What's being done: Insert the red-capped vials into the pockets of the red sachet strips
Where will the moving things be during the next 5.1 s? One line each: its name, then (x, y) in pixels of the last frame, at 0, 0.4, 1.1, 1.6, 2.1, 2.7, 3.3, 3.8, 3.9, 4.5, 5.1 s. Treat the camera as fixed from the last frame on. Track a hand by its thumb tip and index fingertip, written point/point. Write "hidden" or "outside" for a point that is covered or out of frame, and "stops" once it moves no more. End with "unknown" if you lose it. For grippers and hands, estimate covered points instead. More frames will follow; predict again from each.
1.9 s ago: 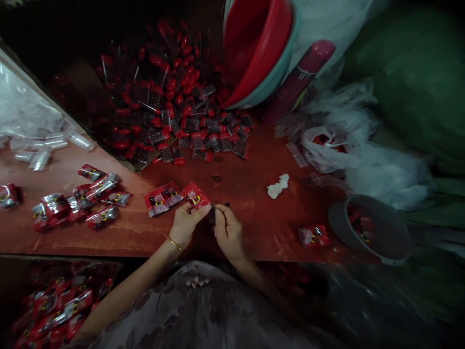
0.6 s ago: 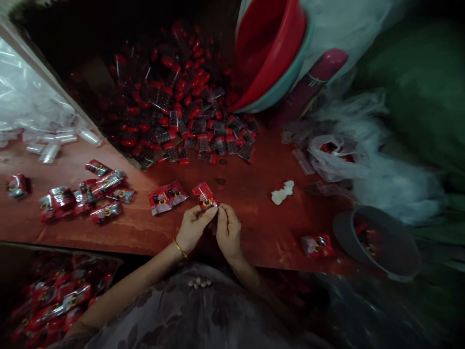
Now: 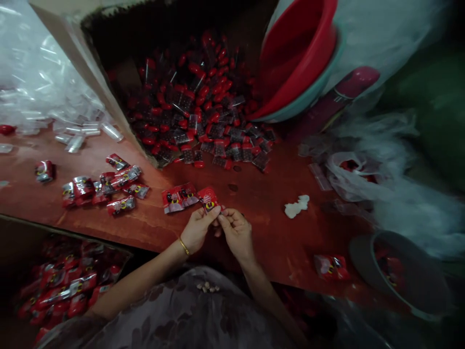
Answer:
red printed sachet: (209, 201) (137, 184) (136, 188) stops
red printed sachet: hidden hidden hidden (198, 188) (214, 189) (221, 194) (211, 195) (217, 203) (215, 203) (220, 207) (220, 191)
red-capped vial: hidden hidden (236, 185) (240, 200) (240, 200) (240, 200) (238, 198) (238, 206) (237, 205) (236, 224) (233, 212)
left hand: (221, 208)/(223, 215) (138, 180)/(147, 180) (195, 197)/(196, 190) (201, 189)/(202, 184) (215, 198)/(214, 195) (205, 186)/(200, 170) (218, 191)/(212, 192) (221, 194)/(214, 199) (218, 193)/(212, 199) (222, 197)/(218, 201) (231, 206)/(228, 206)
right hand: (218, 214)/(220, 218) (243, 167)/(249, 162) (227, 202)/(230, 187) (213, 203)/(210, 197) (224, 195)/(219, 210) (229, 194)/(224, 208) (232, 203)/(233, 196) (237, 211)/(244, 212) (238, 210)/(242, 209) (248, 230)/(246, 227) (239, 217)/(237, 217)

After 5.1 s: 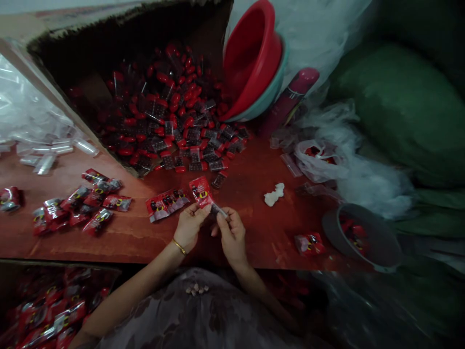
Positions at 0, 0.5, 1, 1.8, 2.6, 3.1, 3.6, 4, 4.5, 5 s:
red printed sachet: (201, 192) (199, 191) (187, 198) (172, 199) (128, 186) stops
red-capped vial: (217, 210) (214, 207) (205, 212) hidden hidden hidden hidden hidden hidden hidden
red printed sachet: hidden hidden hidden hidden hidden (200, 191) (194, 197) (196, 196) (197, 199) (201, 209)
red-capped vial: (219, 178) (219, 178) (219, 178) (219, 178) (219, 188) (222, 193) (222, 193) (221, 196) (220, 223) (216, 226)
left hand: (211, 205)/(209, 205) (207, 204)/(212, 210) (200, 204)/(205, 204) (180, 202)/(185, 209) (186, 199)/(187, 193) (195, 201)/(194, 186) (200, 200)/(197, 200) (192, 191)/(189, 195) (196, 194)/(195, 198) (199, 201)/(199, 202)
right hand: (220, 215)/(220, 215) (215, 213)/(216, 214) (203, 217)/(205, 215) (180, 208)/(186, 210) (209, 205)/(212, 193) (199, 195)/(195, 198) (201, 199)/(199, 209) (216, 198)/(225, 190) (227, 225)/(219, 226) (219, 223)/(214, 227)

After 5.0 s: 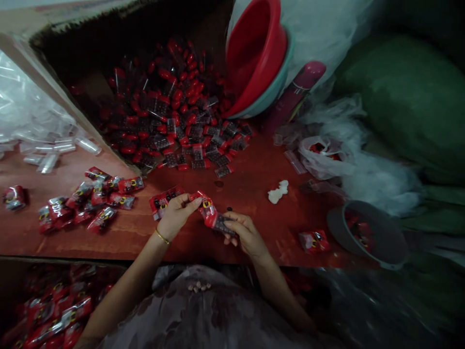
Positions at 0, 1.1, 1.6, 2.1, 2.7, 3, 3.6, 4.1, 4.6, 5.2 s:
red printed sachet: (206, 207) (198, 197) (197, 199) (200, 198) (193, 197) (198, 201) (194, 195) (193, 198) (193, 203) hidden
red-capped vial: (220, 223) (216, 213) (216, 215) (213, 213) (210, 211) (215, 217) (211, 216) (209, 210) hidden hidden
left hand: (204, 199)/(204, 199) (211, 207)/(217, 199) (215, 208)/(218, 205) (218, 206)/(221, 208) (208, 204)/(211, 205) (215, 209)/(216, 208) (211, 206)/(217, 201) (206, 207)/(213, 213) (208, 209)/(216, 205) (144, 191)/(154, 192)
right hand: (224, 221)/(219, 225) (214, 216)/(208, 218) (212, 217)/(208, 216) unknown

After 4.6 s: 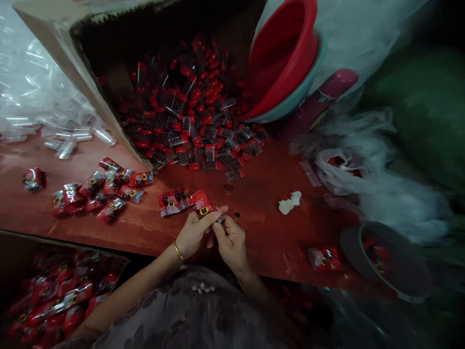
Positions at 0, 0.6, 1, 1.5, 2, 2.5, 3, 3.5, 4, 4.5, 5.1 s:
red printed sachet: hidden hidden hidden hidden (212, 191) (208, 196) (215, 198) (218, 202) (221, 205) (212, 195) (214, 192)
red-capped vial: hidden (231, 174) (227, 188) (228, 191) (238, 196) (238, 196) (235, 198) (235, 225) (238, 220) (230, 213) (229, 215)
left hand: (219, 211)/(226, 208) (154, 186)/(165, 188) (162, 178)/(166, 177) (194, 198)/(198, 194) (213, 199)/(209, 188) (214, 201)/(207, 203) (215, 194)/(208, 198) (220, 201)/(218, 196) (223, 203)/(221, 200) (225, 207)/(222, 205) (230, 205)/(230, 205)
right hand: (213, 221)/(209, 217) (214, 195)/(216, 193) (222, 191)/(226, 182) (220, 208)/(218, 202) (218, 199)/(213, 208) (218, 204)/(212, 209) (233, 201)/(239, 193) (237, 226)/(229, 222) (237, 219)/(230, 218) (226, 214)/(224, 221) (222, 218)/(218, 215)

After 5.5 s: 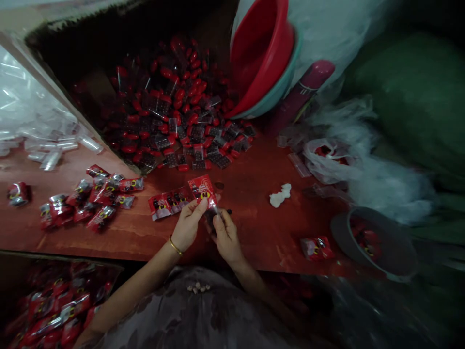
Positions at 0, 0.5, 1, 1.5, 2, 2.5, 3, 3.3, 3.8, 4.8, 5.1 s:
red printed sachet: (203, 191) (201, 196) (196, 193) (201, 203) (124, 187) hidden hidden hidden hidden hidden hidden
left hand: (209, 201)/(217, 202) (214, 205)/(217, 203) (207, 201)/(215, 204) (213, 210)/(215, 224) (130, 190)/(140, 189) (243, 202)/(243, 194) (279, 209)/(277, 195) (277, 206)/(277, 203) (217, 181)/(214, 174) (179, 193)/(179, 192) (176, 191)/(177, 189)
right hand: (213, 216)/(207, 219) (212, 220)/(207, 218) (215, 215)/(207, 216) (212, 214)/(214, 224) (207, 212)/(205, 224) (247, 223)/(242, 229) (255, 228)/(250, 235) (255, 229)/(250, 237) (249, 235)/(242, 237) (247, 223)/(244, 229) (201, 172)/(202, 162)

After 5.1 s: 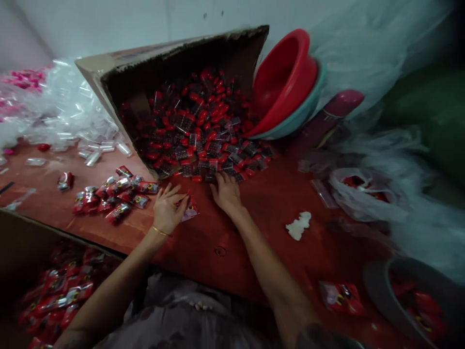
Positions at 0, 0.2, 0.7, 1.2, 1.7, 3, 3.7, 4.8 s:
red printed sachet: hidden hidden (202, 195) (195, 201) (198, 198) (203, 197) (200, 196) (213, 214)
red-capped vial: (215, 178) (208, 188) (223, 205) (223, 205) (227, 211) (216, 217) (218, 214) (232, 208)
left hand: (187, 198)/(188, 196) (183, 196)/(186, 194) (199, 197)/(199, 189) (200, 202)/(201, 205) (197, 192)/(197, 196) (209, 207)/(208, 204) (207, 201)/(207, 207) (213, 225)/(214, 213)
right hand: (213, 184)/(215, 174) (216, 193)/(208, 185) (203, 202)/(198, 206) (202, 205)/(201, 221) (223, 219)/(225, 213) (224, 219)/(221, 220) (224, 215)/(222, 216) (223, 216)/(217, 218)

